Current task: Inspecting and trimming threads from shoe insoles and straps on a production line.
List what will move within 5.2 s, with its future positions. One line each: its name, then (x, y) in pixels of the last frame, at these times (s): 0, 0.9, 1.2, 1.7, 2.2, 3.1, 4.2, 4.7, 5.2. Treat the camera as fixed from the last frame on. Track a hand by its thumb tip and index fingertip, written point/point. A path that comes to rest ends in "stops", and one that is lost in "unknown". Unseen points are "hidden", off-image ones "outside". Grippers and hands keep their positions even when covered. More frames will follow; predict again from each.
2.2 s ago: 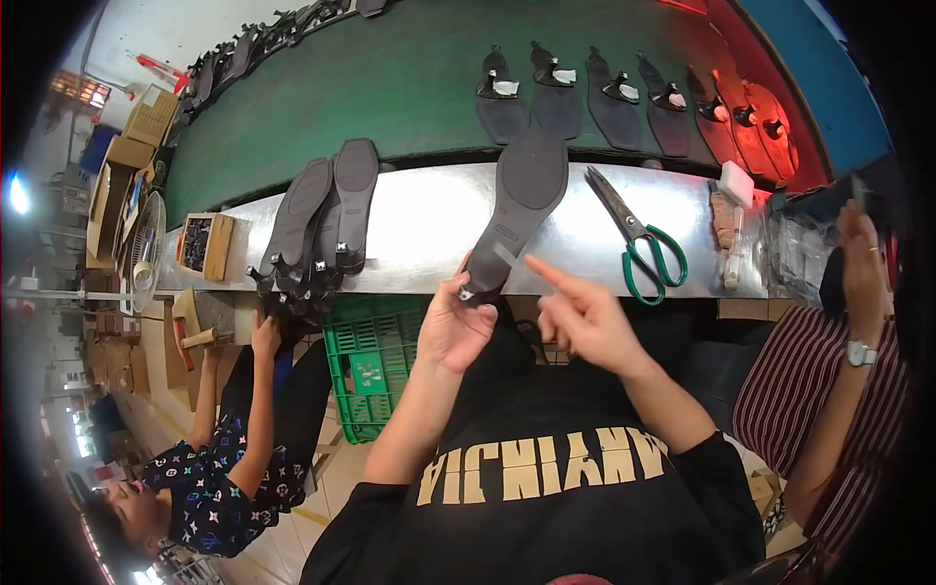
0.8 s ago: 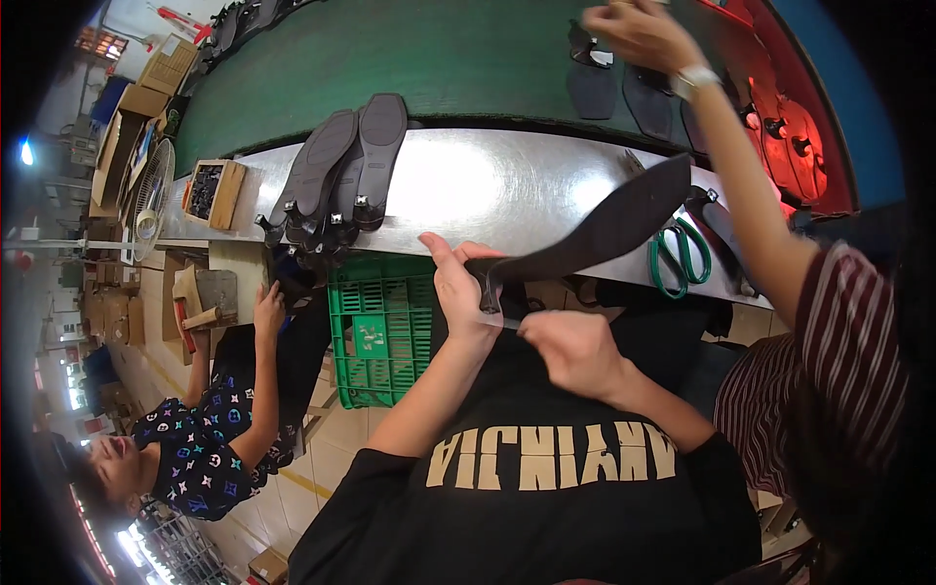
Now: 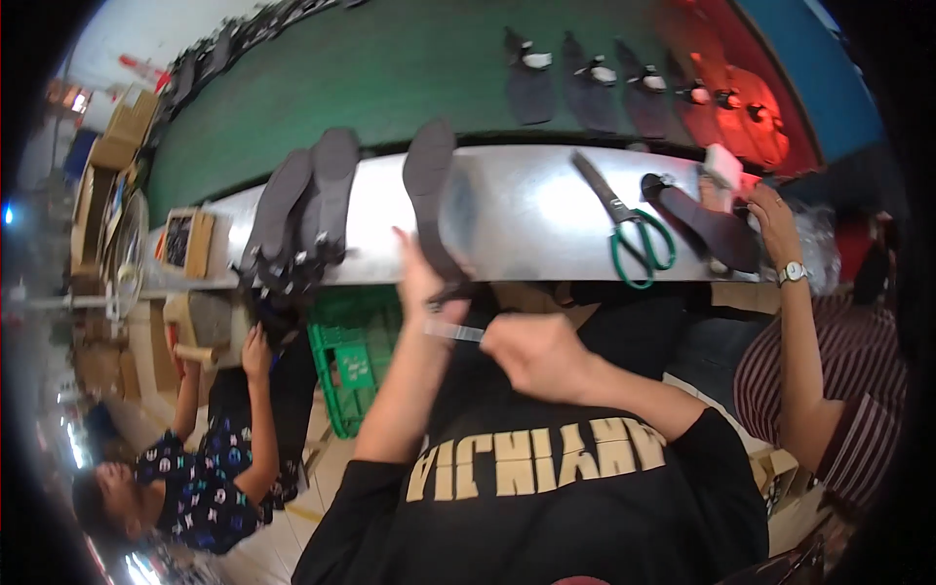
black sole with heel attached: (430, 212) (530, 230) (517, 253) (526, 264) (547, 264) (452, 240) (354, 173) (339, 189) (339, 189)
metal file with wooden handle: (488, 339) (510, 289) (530, 336) (535, 326) (537, 316) (511, 320) (601, 225) (669, 214) (674, 224)
left hand: (390, 232)/(436, 239) (447, 275)/(464, 259) (467, 296)/(474, 300) (454, 281)/(480, 295) (421, 276)/(467, 293) (423, 278)/(460, 282) (339, 220)/(335, 205) (238, 244)/(247, 232) outside
right hand: (492, 346)/(502, 347) (497, 297)/(487, 265) (531, 338)/(519, 301) (530, 325)/(509, 305) (537, 315)/(501, 316) (506, 323)/(512, 327) (584, 226)/(575, 193) (682, 214)/(679, 188) unknown

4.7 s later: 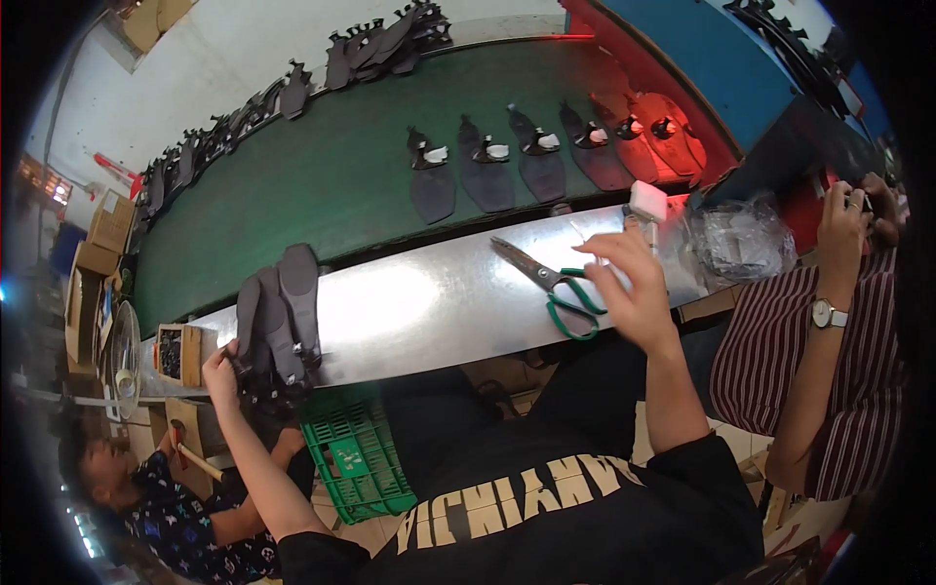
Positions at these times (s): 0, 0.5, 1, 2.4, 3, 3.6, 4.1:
black shoe sole: (430, 180) (430, 180) (430, 180) (431, 179) (420, 185) (462, 334) (525, 343)
black heel with white patch: (430, 154) (430, 154) (430, 154) (436, 176) (422, 179) (452, 363) (451, 355)
left hand: (226, 354)/(232, 343) outside unknown
right hand: (595, 273)/(585, 251) outside unknown

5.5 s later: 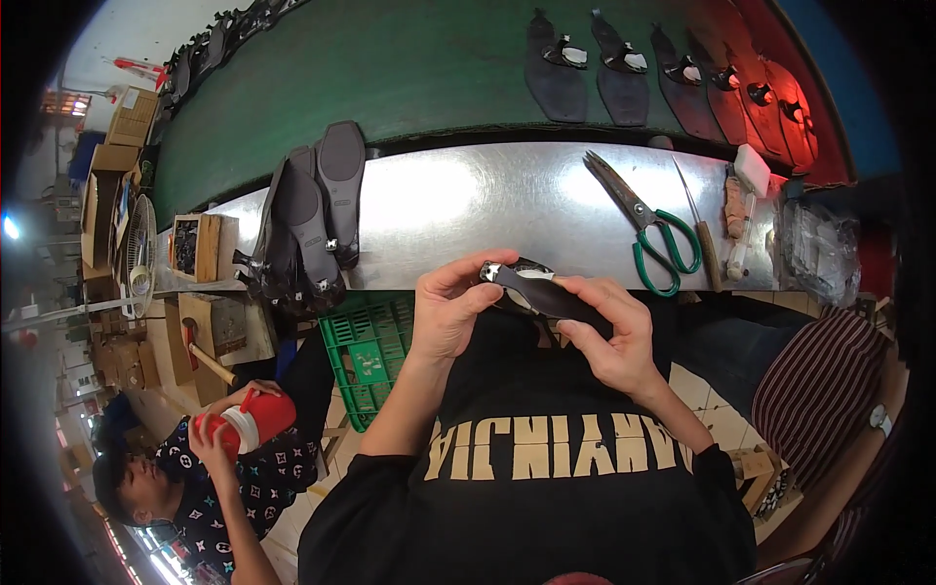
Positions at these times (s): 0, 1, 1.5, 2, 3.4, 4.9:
black shoe sole: (573, 306) (573, 308) (586, 314) (596, 315) (587, 310) (503, 202)
black heel with white patch: (510, 276) (509, 278) (509, 290) (522, 294) (515, 295) (463, 284)
left hand: (497, 291)/(502, 254) (496, 296)/(499, 259) (491, 310)/(500, 276) (502, 310)/(521, 280) (501, 281)/(522, 256) (452, 247)/(462, 245)
right hand: (566, 325)/(565, 282) (562, 326)/(559, 284) (561, 327)/(553, 287) (553, 320)/(546, 281) (558, 316)/(562, 284) (705, 207)/(712, 206)

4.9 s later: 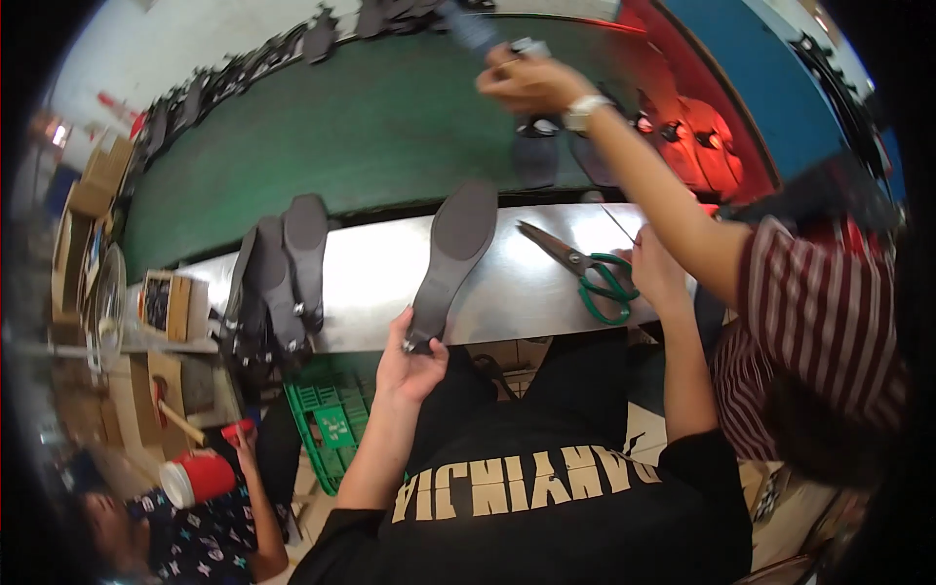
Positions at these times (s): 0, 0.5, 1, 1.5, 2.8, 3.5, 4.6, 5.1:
metal file with wooden handle: (643, 249) (498, 352) (490, 367) (494, 352) hidden (504, 346) (632, 249) (650, 253)
black shoe sole: (449, 266) (503, 264) (523, 284) (532, 295) (427, 269) (406, 280) (307, 264) (285, 262)
black heel with white patch: (418, 342) (453, 338) (448, 347) (435, 344) (470, 329) (497, 318) hidden hidden
black heel with white patch: (538, 126) (538, 126) (538, 126) (538, 126) (538, 126) (538, 126) (538, 126) (523, 139)
left hand: (406, 310)/(415, 308) (445, 297)/(460, 301) (403, 300)/(450, 316) (369, 308)/(442, 322) (427, 285)/(464, 275) (475, 330)/(454, 279) (335, 201)/(325, 183) (517, 156)/(502, 140)
right hand: (635, 245)/(642, 243) (500, 358)/(493, 307) (487, 366)/(475, 334) (495, 355)/(491, 349) (477, 338)/(472, 319) (506, 346)/(495, 301) (635, 248)/(631, 227) (616, 295)/(614, 275)

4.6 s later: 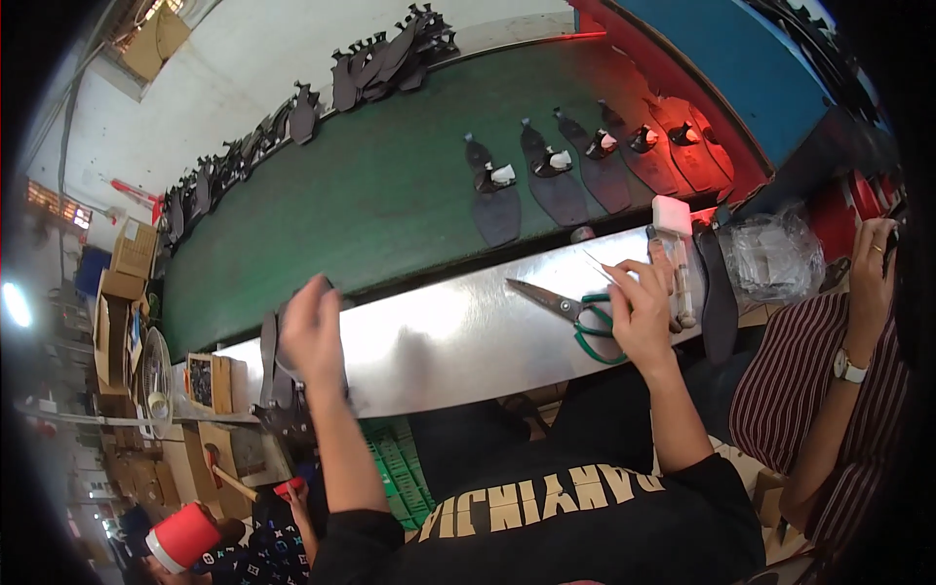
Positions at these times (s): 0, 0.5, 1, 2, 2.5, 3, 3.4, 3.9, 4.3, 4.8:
metal file with wooden handle: (620, 287) (640, 286) stops
black shoe sole: (325, 344) (305, 345) stops
black shoe sole: (493, 199) (493, 199) (560, 335) (516, 402) (531, 405) (549, 405) (548, 400) (560, 393) (552, 390) (560, 391)
black heel with white patch: (496, 175) (496, 195) (540, 336) (457, 393) (465, 395) (469, 399) (476, 395) (481, 389) (485, 381) (483, 394)
left hand: (329, 295)/(318, 279) (500, 208)/(482, 195) (522, 349)/(524, 327) (454, 401)/(452, 372) (461, 411)/(460, 384) (459, 419)/(470, 389) (466, 410)/(478, 369) (475, 402)/(482, 359) (481, 388)/(488, 354) (471, 378)/(482, 345)
right hand: (620, 287)/(612, 268) (606, 341)/(599, 322) (606, 319)/(589, 284) (516, 421)/(504, 389) (518, 420)/(500, 390) (518, 422)/(499, 394) (517, 410)/(504, 381) (516, 405)/(504, 396) (516, 416)/(510, 400) (515, 402)/(519, 383)

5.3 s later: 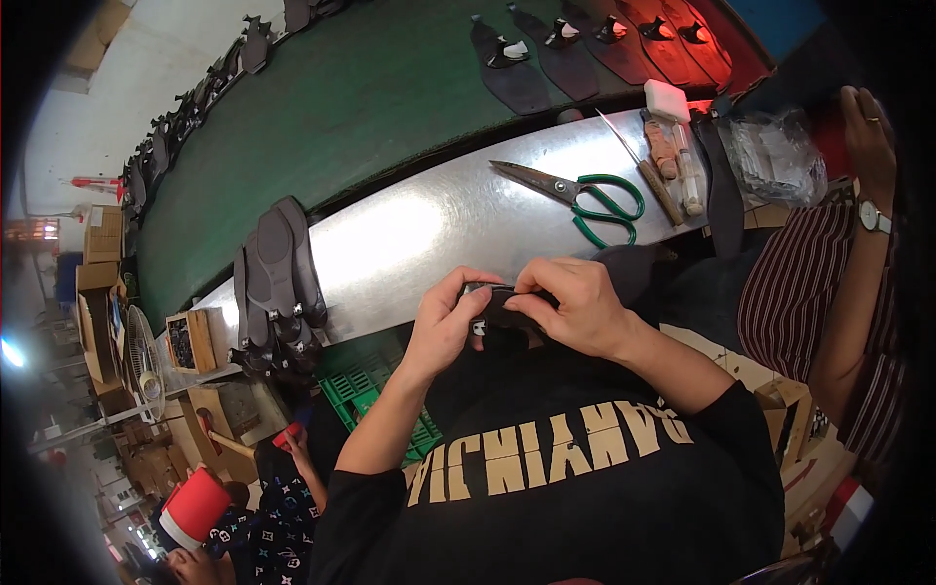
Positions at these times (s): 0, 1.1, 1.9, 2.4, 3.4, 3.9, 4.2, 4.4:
metal file with wooden handle: (643, 167) (594, 169) (517, 277) (518, 302) (489, 317) (487, 321) (480, 320) (479, 329)
black shoe sole: (567, 290) (433, 228) (485, 239) (498, 248) (401, 254) (405, 239) (391, 252) (379, 250)
black heel with white patch: (484, 307) (415, 297) (455, 314) (439, 315) (460, 317) (451, 298) (448, 302) (450, 309)
left hand: (485, 291)/(497, 285) (397, 270)/(410, 258) (440, 273)/(460, 275) (384, 290)/(444, 291) (396, 269)/(431, 295) (378, 265)/(428, 253) (371, 272)/(419, 271) (363, 273)/(423, 285)
right hand: (516, 305)/(531, 289) (592, 178)/(586, 166) (508, 279)/(486, 273) (510, 286)/(489, 292) (485, 324)/(495, 321) (487, 330)/(479, 324) (480, 323)/(456, 263) (474, 332)/(451, 284)

